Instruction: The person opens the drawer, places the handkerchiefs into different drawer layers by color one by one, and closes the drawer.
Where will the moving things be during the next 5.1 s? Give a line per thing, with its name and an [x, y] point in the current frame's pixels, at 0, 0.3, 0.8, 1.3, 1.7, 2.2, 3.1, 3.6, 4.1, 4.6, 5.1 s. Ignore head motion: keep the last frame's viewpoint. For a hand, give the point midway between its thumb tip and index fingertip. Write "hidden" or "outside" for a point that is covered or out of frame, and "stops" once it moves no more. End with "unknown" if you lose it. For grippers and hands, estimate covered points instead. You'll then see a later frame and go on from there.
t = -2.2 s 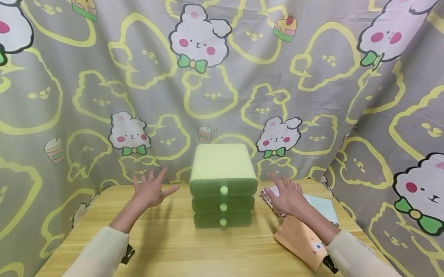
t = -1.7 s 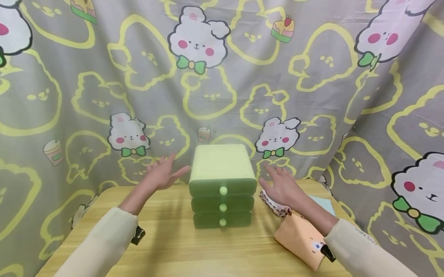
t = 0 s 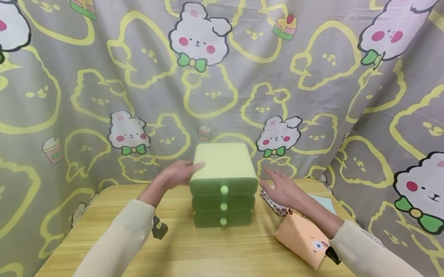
green plastic drawer with round knob: [224, 186] [224, 186] [224, 186] [224, 186] [224, 186] [224, 186] [224, 187] [224, 194] [224, 201] [225, 210] [226, 215]
right hand: [264, 174] [263, 180] [261, 199] [246, 202] [229, 195] [223, 193] [223, 194] [224, 204] [224, 216] [225, 234] [226, 244]

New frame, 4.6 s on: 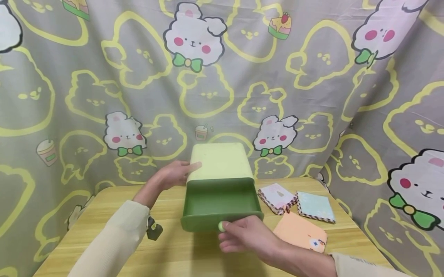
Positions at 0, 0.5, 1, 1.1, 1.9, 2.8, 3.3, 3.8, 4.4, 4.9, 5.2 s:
right hand: [222, 233] [223, 244] [224, 248] [224, 248] [230, 257] [261, 183] [285, 181] [298, 194] [302, 210] [300, 218] [299, 221]

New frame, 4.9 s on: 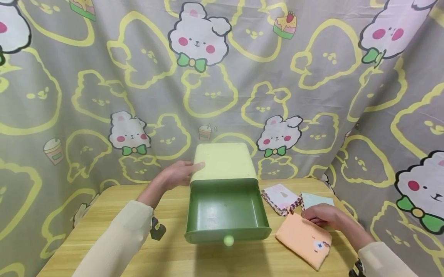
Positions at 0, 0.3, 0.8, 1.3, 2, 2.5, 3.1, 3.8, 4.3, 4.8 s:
orange handkerchief with bear face: [304, 240] [304, 240] [303, 242] [301, 243] [300, 242] [299, 242] [295, 234] [291, 216] [291, 202] [289, 184]
right hand: [304, 220] [303, 223] [306, 225] [308, 227] [302, 226] [302, 224] [298, 214] [297, 196] [299, 182] [297, 165]

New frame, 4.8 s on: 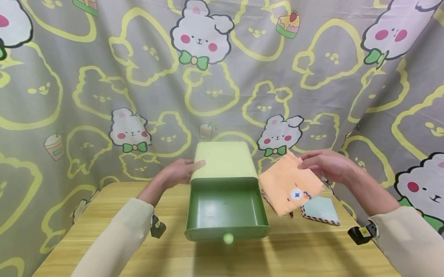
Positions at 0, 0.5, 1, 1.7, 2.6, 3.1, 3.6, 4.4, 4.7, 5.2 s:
orange handkerchief with bear face: [291, 183] [287, 176] [273, 181] [262, 193] [245, 201] [244, 202] [240, 203] [224, 204] stops
right hand: [297, 164] [294, 155] [281, 160] [271, 174] [255, 183] [255, 188] [258, 196] [247, 203] [244, 204] [243, 200]

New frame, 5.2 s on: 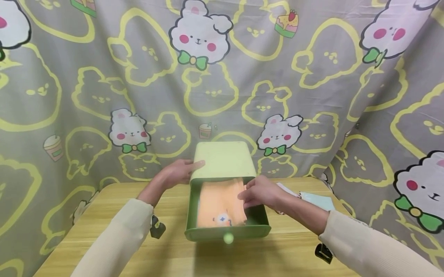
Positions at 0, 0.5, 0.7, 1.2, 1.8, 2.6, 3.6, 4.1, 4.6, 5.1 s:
right hand: [243, 200] [245, 196] [246, 196] [246, 196] [242, 189] [237, 186] [222, 250] [224, 259] [221, 247] [222, 244]

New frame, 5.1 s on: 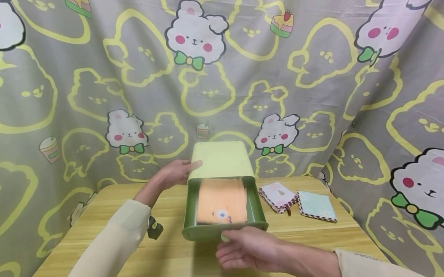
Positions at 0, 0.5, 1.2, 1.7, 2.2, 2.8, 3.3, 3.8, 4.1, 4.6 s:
green plastic drawer with round knob: [225, 215] [226, 212] [226, 211] [224, 205] [223, 195] [222, 186] stops
right hand: [219, 244] [221, 238] [225, 234] [223, 220] [221, 202] [219, 190] unknown

